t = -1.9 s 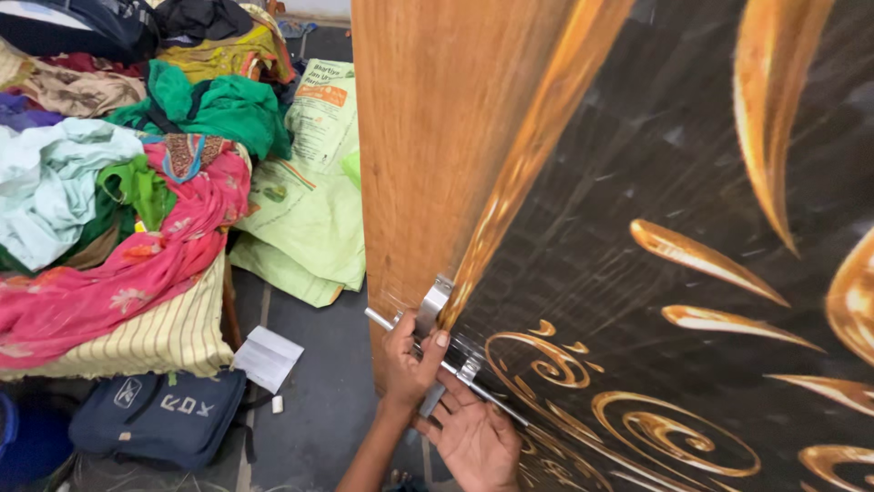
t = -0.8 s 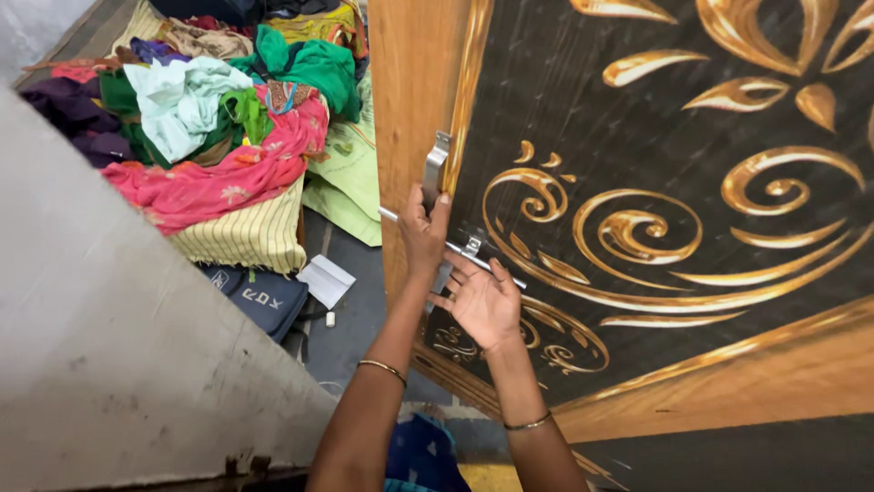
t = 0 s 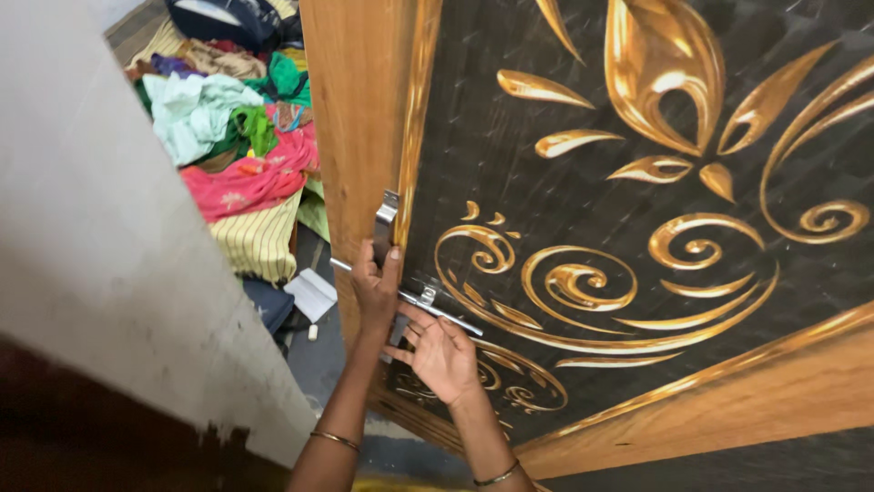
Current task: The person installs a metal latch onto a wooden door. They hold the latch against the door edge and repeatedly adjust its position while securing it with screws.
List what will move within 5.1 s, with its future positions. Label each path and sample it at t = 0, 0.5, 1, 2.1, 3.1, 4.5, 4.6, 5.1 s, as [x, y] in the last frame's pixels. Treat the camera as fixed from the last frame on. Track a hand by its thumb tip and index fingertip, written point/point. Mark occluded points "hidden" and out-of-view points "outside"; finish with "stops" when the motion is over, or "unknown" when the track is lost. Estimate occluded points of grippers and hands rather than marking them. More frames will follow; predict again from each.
wooden door with black and gold floral panel: [594, 225] [605, 215] [573, 211] [537, 212] [586, 198] [580, 192] [583, 197] [580, 210]
metal sliding bolt latch with slotted hasp: [407, 302] [406, 305] [404, 305] [415, 319] [415, 320] [412, 318] stops
left hand: [395, 249]/[392, 255] [393, 250]/[391, 253] [397, 253]/[395, 249] [401, 260]/[398, 262] [401, 266]/[403, 268] [401, 263]/[402, 265] [402, 268]/[404, 267] [400, 263]/[404, 259]
right hand: [449, 318]/[404, 307] [425, 332]/[408, 314] [418, 342]/[405, 318] [403, 345]/[397, 357] [397, 346]/[384, 349] [398, 332]/[394, 330] [392, 325]/[387, 326] [411, 305]/[399, 313]

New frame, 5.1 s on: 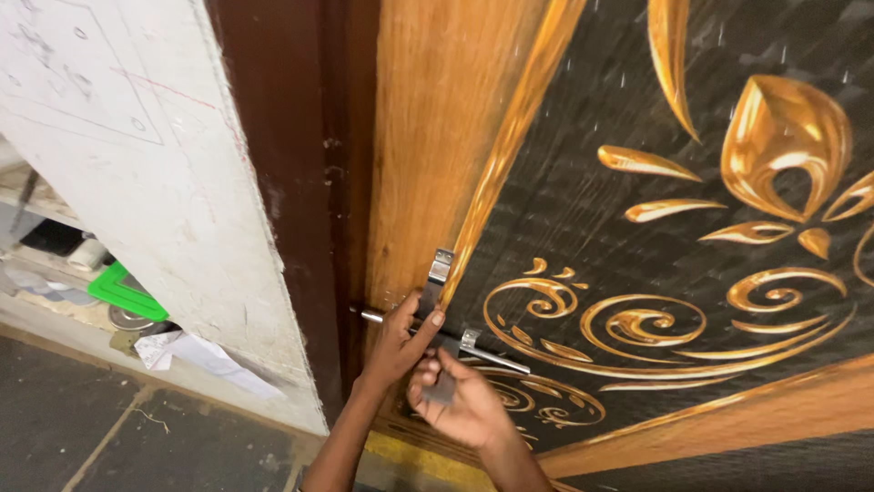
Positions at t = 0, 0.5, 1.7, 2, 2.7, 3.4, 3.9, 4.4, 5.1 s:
wooden door with black and gold floral panel: [621, 246] [620, 251] [615, 257] [614, 259] [612, 255] [611, 245] [596, 228] [594, 215] [609, 212]
right hand: [443, 346]/[433, 358] [457, 364]/[426, 368] [467, 372]/[435, 363] [468, 373]/[435, 362] [465, 371]/[431, 361] [454, 365]/[425, 359] [449, 372]/[439, 369] [443, 370]/[438, 373] [446, 361]/[433, 358]

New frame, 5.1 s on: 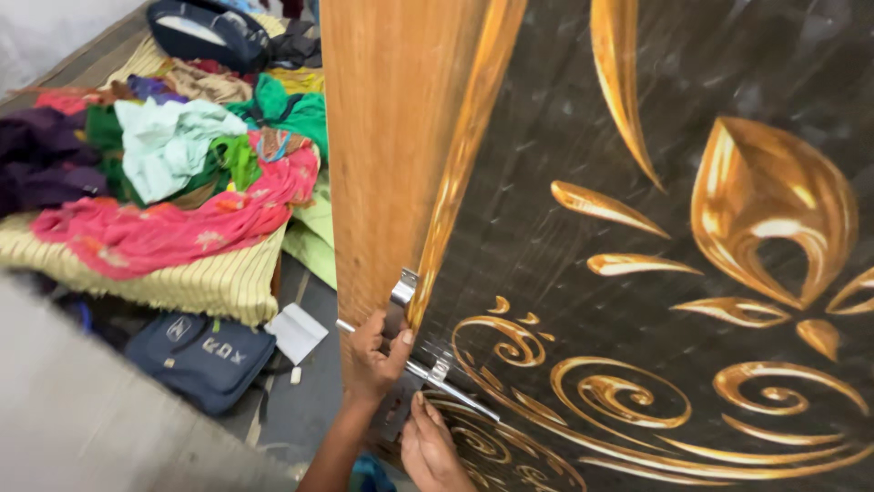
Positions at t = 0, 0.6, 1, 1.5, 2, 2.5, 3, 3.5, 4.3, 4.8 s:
wooden door with black and gold floral panel: [601, 260] [597, 220] [667, 237] [690, 243] [728, 228] [740, 236] [732, 268] [745, 268] [741, 262] [738, 262]
metal sliding bolt latch with slotted hasp: [414, 379] [428, 372] [486, 307] [516, 279] [530, 293] [554, 284] [564, 282] [574, 278] [569, 285] [568, 286]
left hand: [409, 334]/[400, 333] [420, 321]/[416, 315] [498, 253]/[494, 252] [534, 232]/[530, 231] [554, 228]/[549, 229] [581, 226]/[579, 225] [591, 234]/[587, 234] [596, 231]/[597, 231] stops
right hand: [417, 401]/[404, 396] [433, 390]/[422, 372] [489, 315]/[484, 311] [518, 286]/[505, 281] [530, 301]/[525, 299] [549, 294]/[542, 288] [557, 290]/[550, 285] [570, 282]/[564, 275] [565, 292]/[565, 290] [563, 292]/[562, 292]

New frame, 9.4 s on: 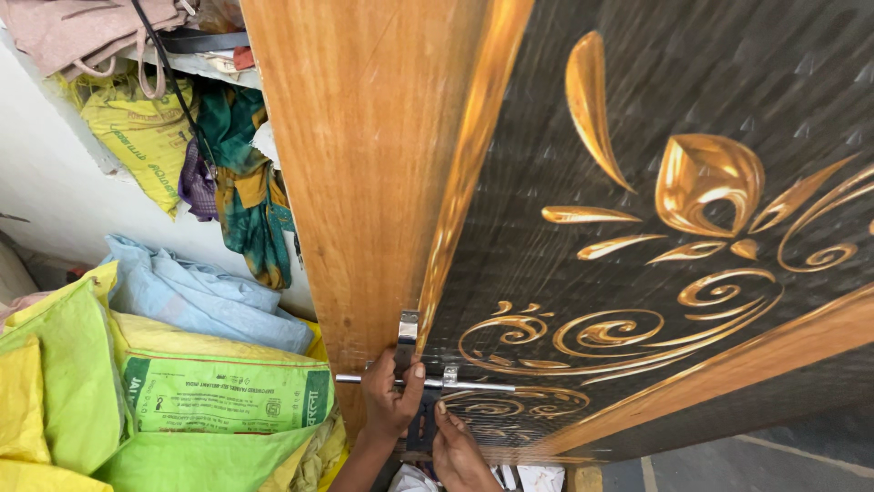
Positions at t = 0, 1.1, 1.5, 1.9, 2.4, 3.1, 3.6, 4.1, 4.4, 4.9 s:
wooden door with black and gold floral panel: [571, 235] [571, 237] [569, 238] [568, 240] [564, 243] [566, 266] [560, 283] [557, 321] [546, 345] [570, 421]
metal sliding bolt latch with slotted hasp: [429, 396] [429, 397] [428, 399] [429, 402] [431, 408] [451, 450] [438, 439] outside outside outside
left hand: [419, 363]/[414, 363] [420, 366]/[415, 365] [419, 368]/[414, 367] [420, 370]/[414, 372] [424, 375]/[417, 379] [444, 413]/[436, 415] [431, 409]/[422, 409] outside outside outside
right hand: [440, 405]/[425, 406] [441, 409]/[427, 407] [441, 412]/[429, 407] [442, 414]/[430, 410] [445, 420]/[429, 428] [464, 448]/[444, 457] [451, 441]/[430, 453] outside outside outside

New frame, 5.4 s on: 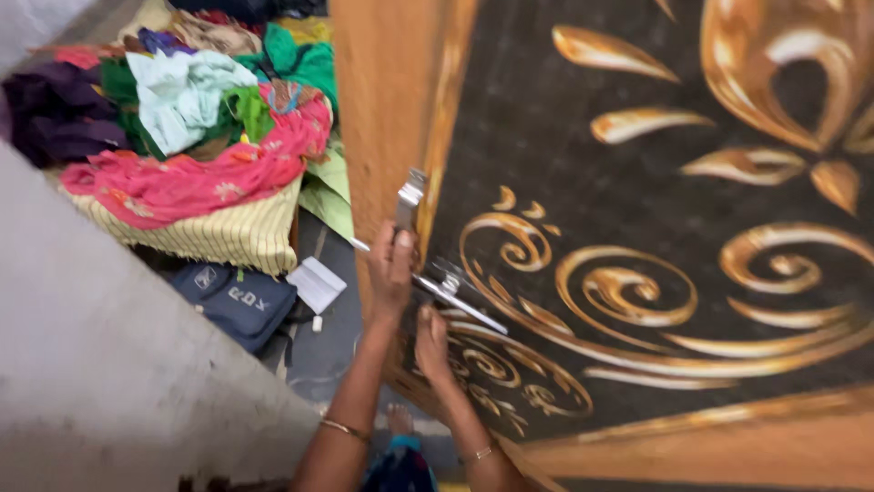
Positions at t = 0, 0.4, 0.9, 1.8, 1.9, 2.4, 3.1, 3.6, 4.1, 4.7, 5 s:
wooden door with black and gold floral panel: [615, 239] [628, 251] [628, 232] [607, 227] [609, 235] [591, 222] [614, 216] [604, 215] [592, 221] [623, 202] [621, 202]
metal sliding bolt latch with slotted hasp: [426, 291] [411, 306] [407, 308] [401, 312] [402, 315] [418, 328] [420, 326] [412, 327] [413, 328] [405, 321] [406, 329]
left hand: [404, 234]/[410, 241] [384, 256]/[391, 265] [377, 258]/[388, 262] [374, 262]/[382, 264] [377, 263]/[384, 265] [389, 273]/[396, 276] [395, 272]/[402, 272] stops
right hand: [425, 311]/[424, 326] [405, 329]/[397, 324] [402, 331]/[394, 326] [393, 344]/[390, 332] [395, 345]/[393, 331] [402, 350]/[403, 334] [393, 355]/[405, 330] [379, 359]/[408, 325] [382, 348]/[382, 342] [383, 360]/[372, 378] [377, 368]/[373, 387]

